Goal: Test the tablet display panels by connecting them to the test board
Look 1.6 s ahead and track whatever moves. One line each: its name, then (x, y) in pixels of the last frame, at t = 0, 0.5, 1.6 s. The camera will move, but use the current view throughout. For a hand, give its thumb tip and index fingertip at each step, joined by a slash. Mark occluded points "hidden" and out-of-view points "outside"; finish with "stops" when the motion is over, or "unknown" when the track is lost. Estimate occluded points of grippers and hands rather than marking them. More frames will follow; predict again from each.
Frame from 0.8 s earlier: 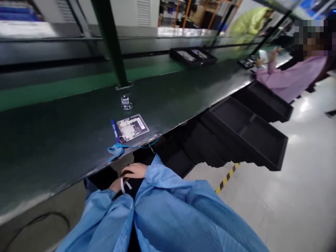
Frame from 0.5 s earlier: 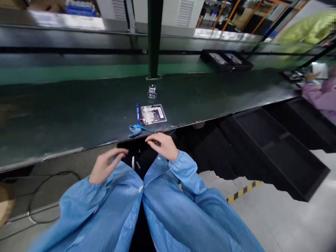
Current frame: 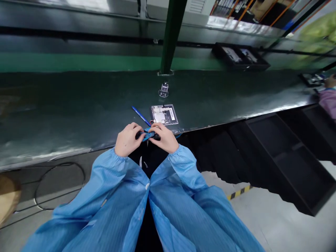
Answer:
blue anti-static wrist strap: (148, 135) (163, 135) (170, 143)
left hand: (144, 133)/(143, 134) (159, 140)/(158, 135) (168, 136)/(165, 147)
right hand: (150, 138)/(148, 133) (174, 125)/(171, 134) (178, 143)/(174, 148)

